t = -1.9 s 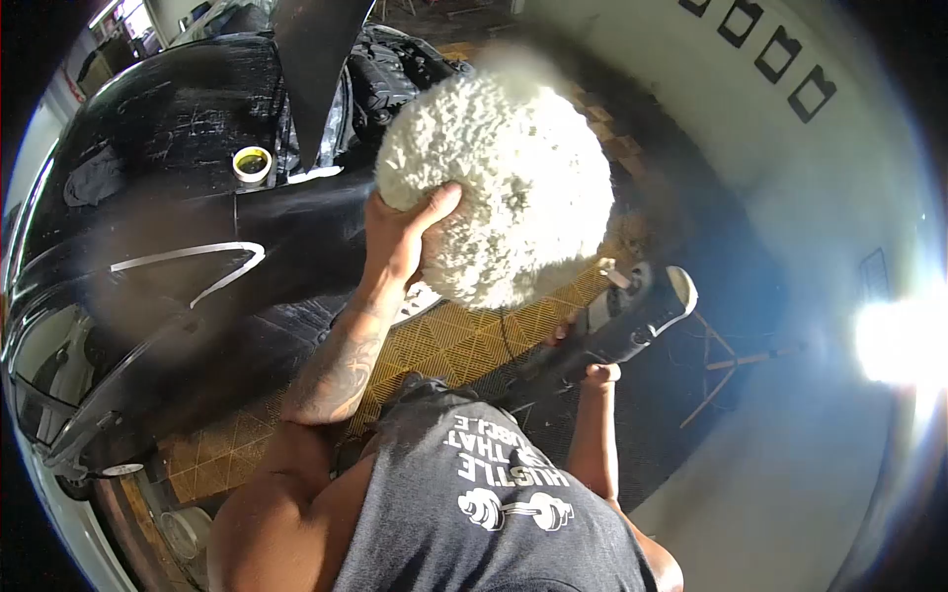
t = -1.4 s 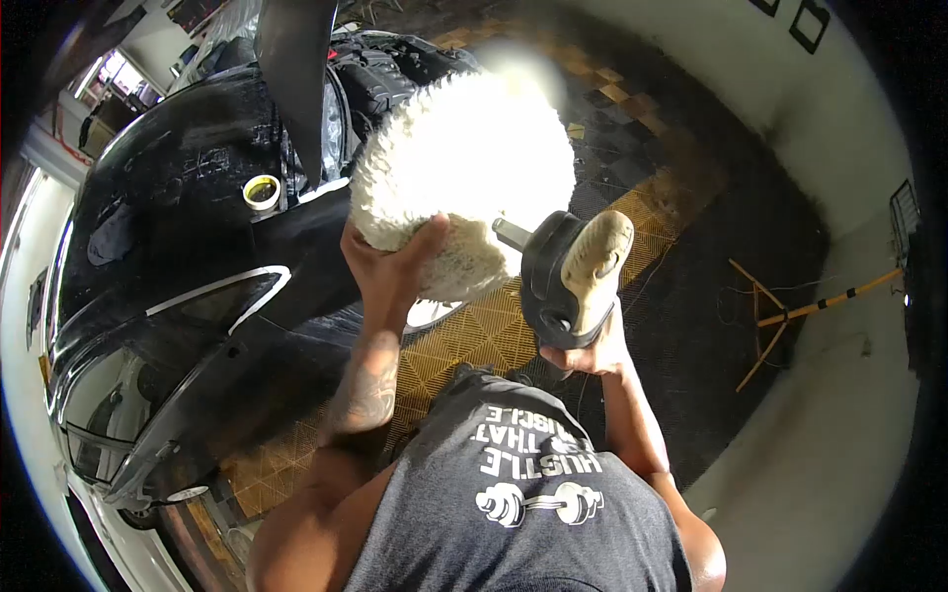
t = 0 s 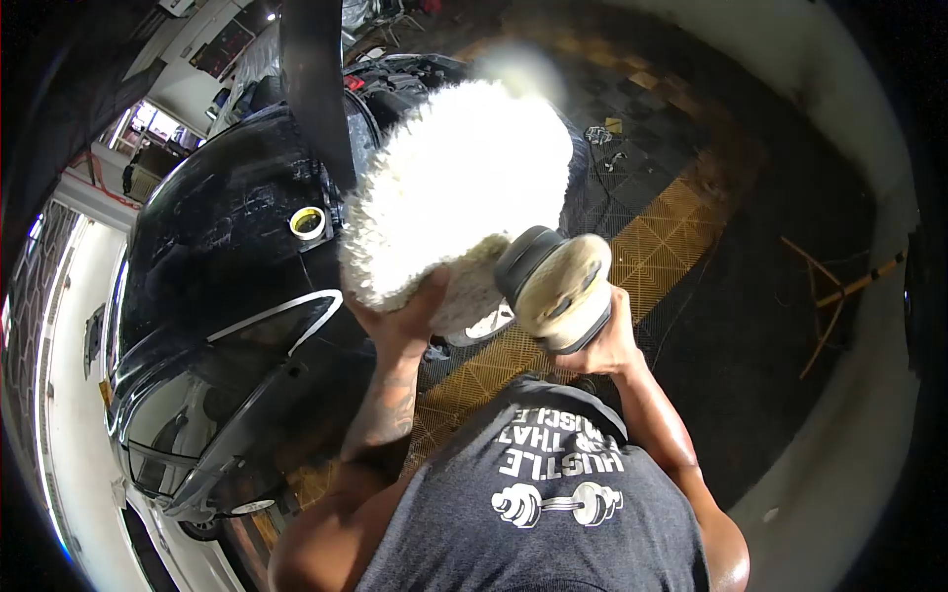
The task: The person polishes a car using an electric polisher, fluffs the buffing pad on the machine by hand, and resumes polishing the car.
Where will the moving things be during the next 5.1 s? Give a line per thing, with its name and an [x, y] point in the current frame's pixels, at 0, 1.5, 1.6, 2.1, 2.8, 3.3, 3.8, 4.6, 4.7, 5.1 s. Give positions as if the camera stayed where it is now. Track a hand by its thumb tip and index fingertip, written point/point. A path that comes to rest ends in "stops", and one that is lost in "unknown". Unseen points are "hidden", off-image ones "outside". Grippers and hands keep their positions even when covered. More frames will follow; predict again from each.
white wool buffing pad: [456, 200] [529, 300] [531, 306] [533, 316] [531, 323] [536, 313] [509, 320] [482, 253] [484, 265] [517, 315]
black electric polisher: [560, 293] [621, 404] [588, 415] [559, 419] [614, 360] [624, 385] [593, 355] [581, 338] [577, 349] [668, 302]
left hand: [438, 268]/[384, 226] [507, 312]/[465, 254] [515, 309]/[475, 250] [516, 324]/[493, 272] [519, 327]/[486, 260] [530, 332]/[501, 264] [456, 312]/[498, 296] [423, 282]/[456, 264] [420, 289]/[452, 268] [439, 287]/[468, 273]
right hand: [553, 349]/[571, 279] [631, 404]/[583, 342] [612, 417]/[566, 348] [606, 445]/[562, 381] [619, 423]/[613, 350] [609, 415]/[609, 343] [604, 411]/[594, 345] [589, 405]/[585, 306] [594, 412]/[588, 309] [661, 377]/[641, 300]

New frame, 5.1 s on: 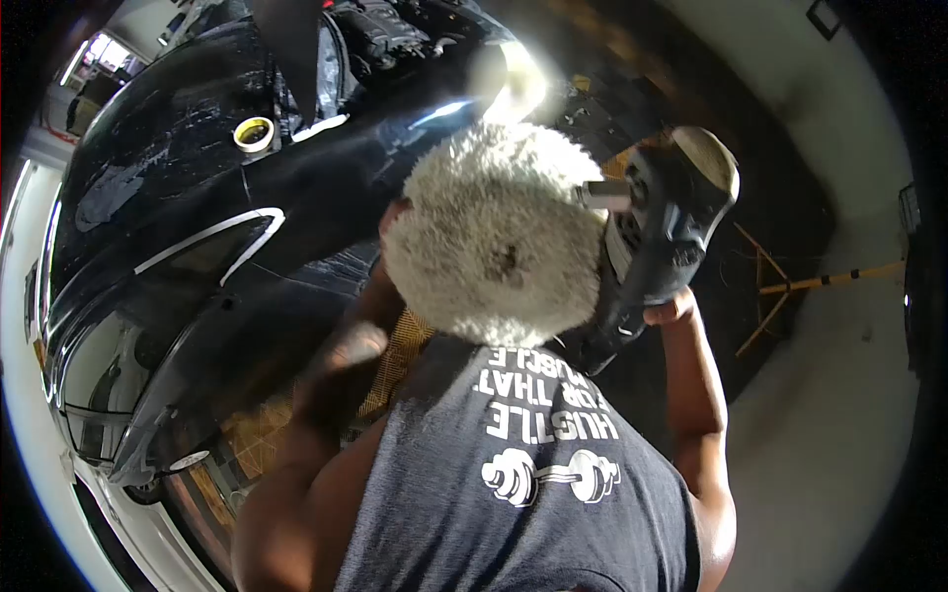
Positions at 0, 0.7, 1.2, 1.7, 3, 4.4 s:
white wool buffing pad: [496, 237] [509, 255] [558, 273] [576, 277] [590, 278] [592, 272]
black electric polisher: [659, 244] [693, 283] [585, 352] [561, 375] [561, 368] [618, 330]
left hand: [412, 196]/[444, 185] [493, 249]/[468, 186] [556, 265]/[554, 218] [546, 270]/[583, 222] [560, 274]/[579, 272] [570, 278]/[601, 270]
right hand: [647, 318]/[628, 239] [693, 327]/[644, 255] [621, 391]/[577, 322] [610, 408]/[576, 338] [619, 396]/[590, 338] [624, 381]/[622, 328]

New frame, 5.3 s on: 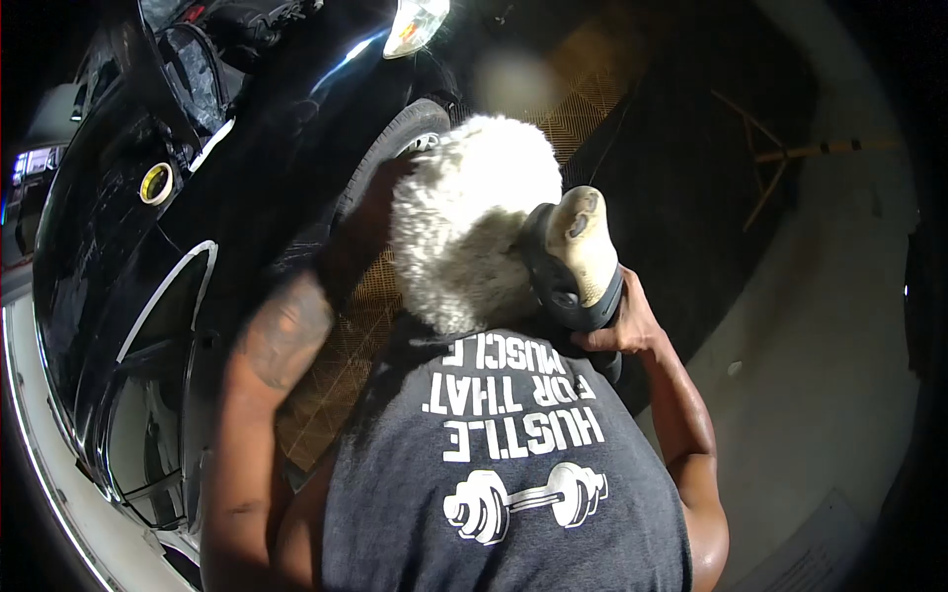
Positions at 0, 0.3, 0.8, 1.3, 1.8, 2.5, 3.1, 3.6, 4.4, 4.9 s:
white wool buffing pad: [474, 222] [461, 219] [467, 96] outside outside outside [348, 48] [333, 17] [325, 39] [278, 151]
black electric polisher: [575, 266] [564, 253] [637, 194] [656, 106] [631, 74] [627, 64] [443, 87] [417, 66] [388, 74] [336, 150]
left hand: [400, 166]/[441, 150] [357, 338]/[374, 318] [371, 256]/[385, 211] unknown
right hand: [584, 337]/[575, 262] [577, 323]/[566, 246] [585, 285]/[595, 180] [593, 243]/[567, 91] [557, 232]/[527, 67] [557, 181]/[556, 79] [457, 238]/[464, 219] [404, 208]/[415, 172] [382, 198]/[395, 185] [377, 226]/[383, 214]

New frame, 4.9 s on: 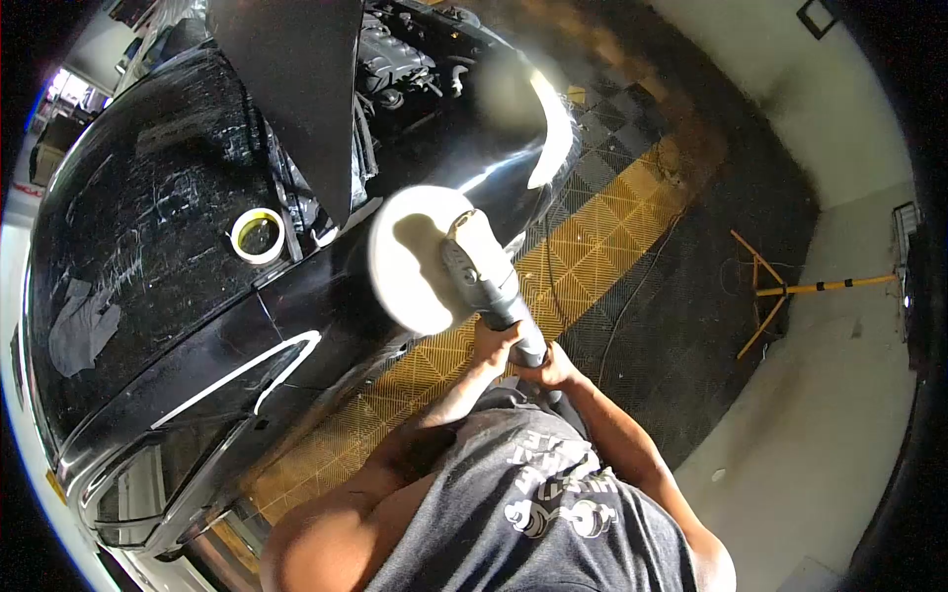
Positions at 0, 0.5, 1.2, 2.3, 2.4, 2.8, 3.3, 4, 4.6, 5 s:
white wool buffing pad: [424, 259] [500, 187] [467, 236] [497, 209] [483, 222] [479, 228] [515, 183] [511, 174] [458, 233] [524, 159]
black electric polisher: [492, 284] [550, 219] [525, 251] [543, 237] [532, 246] [530, 250] [560, 212] [556, 201] [516, 241] [584, 172]
left hand: [524, 325]/[519, 315] [575, 252]/[567, 247] [565, 276]/[552, 265] [579, 267]/[567, 262] [574, 275]/[561, 270] [571, 276]/[559, 268] [589, 241]/[579, 239] [587, 230]/[580, 232] [554, 257]/[548, 250] [609, 185]/[604, 186]
right hand: [520, 369]/[521, 356] [557, 311]/[560, 306] [572, 321]/[570, 307] [562, 317]/[559, 311] [557, 328]/[554, 320] [562, 328]/[560, 317] [582, 292]/[580, 292] [573, 285]/[575, 286] [583, 303]/[580, 289] [633, 248]/[638, 246]

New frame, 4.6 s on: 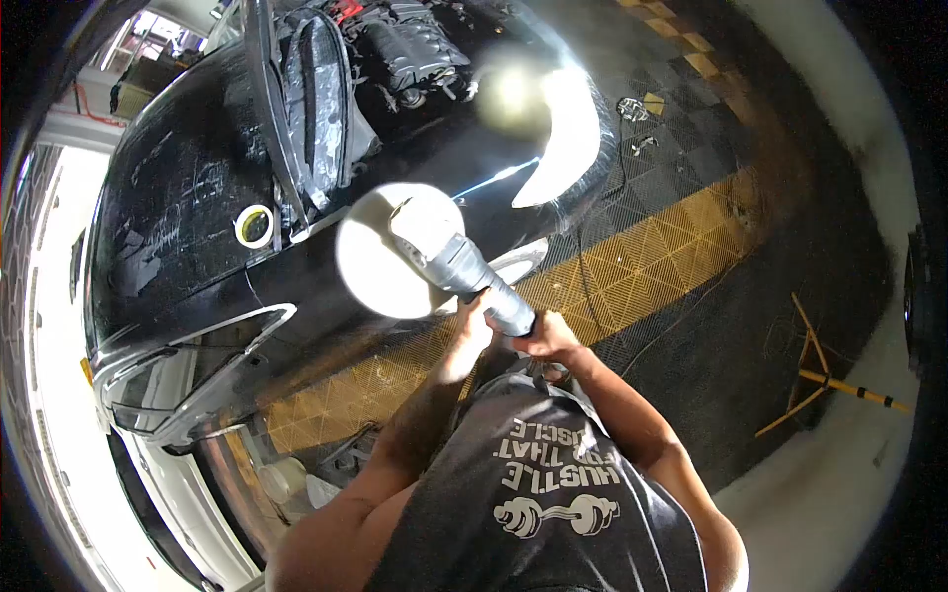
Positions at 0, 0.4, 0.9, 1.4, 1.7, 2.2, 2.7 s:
white wool buffing pad: [400, 250] [494, 181] [445, 178] [472, 168] [518, 131] [508, 144] [489, 179]
black electric polisher: [459, 266] [557, 203] [514, 201] [537, 193] [583, 155] [572, 173] [556, 210]
left hand: [487, 291]/[492, 281] [578, 223]/[581, 222] [459, 155]/[440, 130] [482, 129]/[477, 118] [538, 91]/[537, 87] [539, 101]/[532, 95] [500, 150]/[492, 140]
right hand: [516, 343]/[527, 327] [587, 302]/[597, 300] [578, 278]/[580, 266] [603, 275]/[603, 267] [636, 233]/[639, 231] [621, 253]/[622, 249] [612, 275]/[610, 268]

